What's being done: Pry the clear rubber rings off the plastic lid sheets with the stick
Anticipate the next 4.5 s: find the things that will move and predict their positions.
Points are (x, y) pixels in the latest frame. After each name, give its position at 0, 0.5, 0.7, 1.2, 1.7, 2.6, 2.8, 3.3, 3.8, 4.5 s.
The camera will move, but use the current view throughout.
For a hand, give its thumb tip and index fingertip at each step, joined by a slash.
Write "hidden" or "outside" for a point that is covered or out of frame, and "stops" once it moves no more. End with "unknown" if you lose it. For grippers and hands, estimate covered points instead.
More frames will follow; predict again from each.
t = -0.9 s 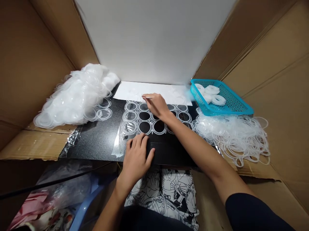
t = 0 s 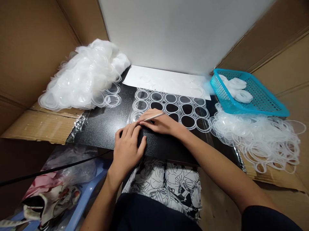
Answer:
white pen-like prying stick: (152, 118) (151, 84) (152, 85) (154, 98) (154, 98) (153, 101) (150, 113) (155, 97) (155, 98) (150, 86)
left hand: (144, 136)/(143, 127) (144, 136)/(144, 128) (143, 135)/(142, 127) (147, 124)/(145, 115) (147, 124)/(145, 116) (148, 125)/(146, 114) (148, 123)/(145, 112) (147, 125)/(145, 116) stops
right hand: (140, 123)/(137, 125) (144, 81)/(140, 86) (141, 89)/(138, 91) (143, 106)/(140, 108) (143, 106)/(140, 108) (142, 108)/(139, 109) (141, 110)/(139, 113) (141, 107)/(140, 108) (141, 107)/(140, 109) (146, 86)/(143, 91)

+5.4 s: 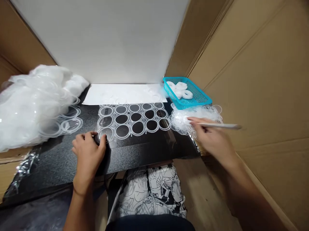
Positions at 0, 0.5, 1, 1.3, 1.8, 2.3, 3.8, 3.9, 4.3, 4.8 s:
white pen-like prying stick: (217, 126) (163, 134) (164, 149) (182, 156) (170, 116) (169, 119) (154, 116) (154, 115) (152, 133) (144, 97)
clear sheet of rubber rings: (135, 119) (134, 117) (122, 126) (123, 131) stops
left hand: (104, 134)/(97, 134) (88, 117)/(81, 119) (67, 136)/(59, 136) (69, 154)/(61, 154) (164, 143)/(161, 132) (165, 142)/(161, 131) (150, 142)/(147, 133) (150, 142)/(147, 133) (150, 142)/(146, 131) (149, 142)/(147, 133)
right hand: (192, 123)/(185, 121) (157, 126)/(157, 126) (157, 134)/(155, 135) (165, 140)/(157, 133) (159, 123)/(159, 123) (159, 124)/(156, 125) (144, 123)/(141, 125) (144, 123)/(141, 126) (144, 129)/(138, 128) (133, 101)/(128, 103)

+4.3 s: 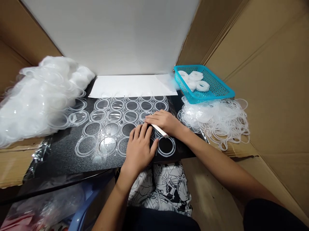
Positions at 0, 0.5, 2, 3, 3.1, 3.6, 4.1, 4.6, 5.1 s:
white pen-like prying stick: (158, 130) (150, 89) (142, 108) (122, 107) (123, 108) (123, 110) (118, 98) (103, 106) (106, 108)
left hand: (156, 139)/(152, 127) (155, 139)/(153, 130) (138, 138)/(134, 128) (125, 137)/(122, 126) (124, 138)/(122, 127) (124, 138)/(121, 126) (125, 138)/(121, 126) (106, 135)/(106, 126) (106, 134)/(103, 125)
right hand: (150, 125)/(144, 123) (139, 94)/(133, 96) (132, 118)/(130, 121) (110, 116)/(109, 120) (112, 119)/(110, 123) (113, 119)/(111, 123) (113, 97)/(111, 99) (93, 116)/(90, 120) (95, 118)/(94, 121)

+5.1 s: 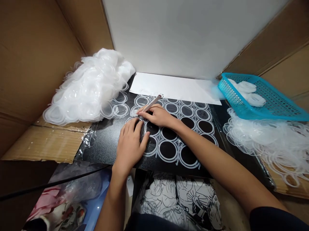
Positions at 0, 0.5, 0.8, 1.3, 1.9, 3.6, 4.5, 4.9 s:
white pen-like prying stick: (151, 105) (150, 105) (150, 105) (145, 114) outside hidden (207, 104) (204, 109)
left hand: (148, 132)/(144, 122) (147, 132)/(145, 121) (148, 132)/(145, 121) (148, 132)/(144, 121) (146, 132)/(142, 123) (222, 143)/(215, 129) (201, 139)/(195, 126) (202, 140)/(195, 127)
right hand: (139, 113)/(136, 116) (139, 113)/(136, 116) (139, 113)/(136, 116) (143, 108)/(137, 108) (260, 119)/(250, 124) unknown

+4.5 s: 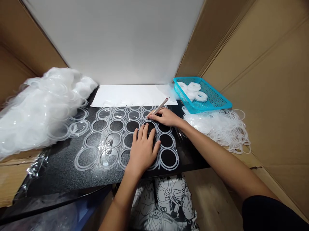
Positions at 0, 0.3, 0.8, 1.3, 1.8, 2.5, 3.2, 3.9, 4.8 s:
white pen-like prying stick: (159, 108) (157, 112) (157, 96) (145, 107) (141, 114) (125, 102) (189, 85) (218, 176) (173, 160)
left hand: (159, 140)/(154, 129) (159, 141)/(155, 129) (160, 142)/(155, 130) (144, 141)/(140, 130) (145, 141)/(141, 130) (136, 139)/(131, 127) (130, 142)/(124, 130) (130, 142)/(124, 130) (128, 168)/(131, 166)
right hand: (149, 117)/(147, 118) (149, 119)/(146, 121) (152, 91)/(149, 92) (134, 116)/(131, 118) (133, 118)/(129, 120) (117, 109)/(115, 111) (163, 97)/(163, 98) (211, 157)/(205, 152) (176, 149)/(171, 144)

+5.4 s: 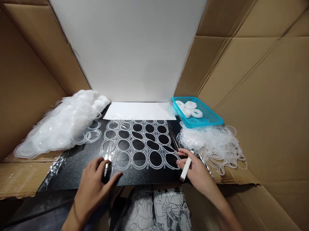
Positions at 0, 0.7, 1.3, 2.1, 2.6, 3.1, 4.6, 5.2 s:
white pen-like prying stick: (185, 169) (207, 144) (205, 184) (141, 130) (141, 131) (136, 120) (123, 128) (126, 128)
clear sheet of rubber rings: (139, 142) (141, 138) (146, 154) (145, 151) stops
left hand: (120, 171)/(113, 161) (115, 164)/(112, 172) (117, 197)/(113, 190) (140, 157)/(138, 145) (141, 157)/(137, 145) (142, 157)/(137, 146) (124, 158)/(121, 148) (125, 158)/(121, 148)
right hand: (176, 158)/(177, 150) (191, 135)/(190, 129) (196, 172)/(194, 164) (133, 137)/(132, 139) (133, 138)/(131, 141) (133, 120)/(129, 119) (114, 137)/(112, 140) (116, 137)/(114, 140)

